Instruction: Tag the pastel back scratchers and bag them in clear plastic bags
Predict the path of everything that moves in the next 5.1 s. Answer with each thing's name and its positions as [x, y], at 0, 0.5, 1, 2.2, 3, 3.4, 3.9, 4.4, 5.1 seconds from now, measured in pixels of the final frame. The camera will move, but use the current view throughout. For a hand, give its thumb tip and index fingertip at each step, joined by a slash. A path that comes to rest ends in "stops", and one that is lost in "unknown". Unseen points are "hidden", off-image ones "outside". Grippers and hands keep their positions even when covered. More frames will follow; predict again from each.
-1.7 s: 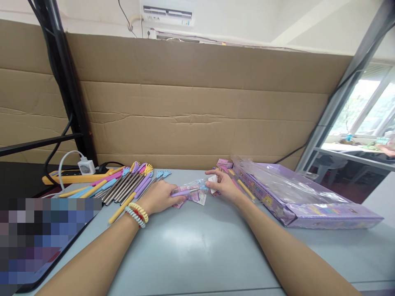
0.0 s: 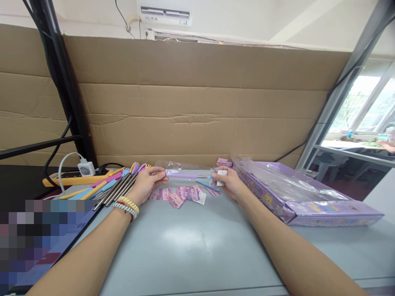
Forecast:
left hand: [168, 173]/[164, 171] [167, 174]/[165, 170] [168, 175]/[166, 172] [169, 176]/[164, 174] [164, 175]/[163, 176] [166, 177]/[165, 178] [171, 177]/[167, 180] [167, 171]/[167, 175] [170, 172]/[171, 172]

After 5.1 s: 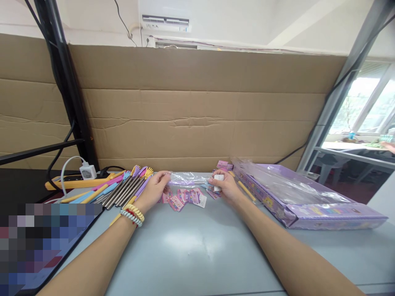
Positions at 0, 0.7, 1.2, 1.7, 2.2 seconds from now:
clear plastic bag with purple and blue back scratcher: [189, 179] [188, 180] [186, 179] [184, 173] [179, 183]
left hand: [171, 175]/[172, 175] [167, 171]/[168, 178] [165, 174]/[163, 174] [162, 168]/[157, 167] [160, 169]/[162, 171]
right hand: [209, 181]/[215, 176] [209, 180]/[215, 175] [208, 180]/[214, 176] [203, 179]/[207, 179] [205, 185]/[203, 191]

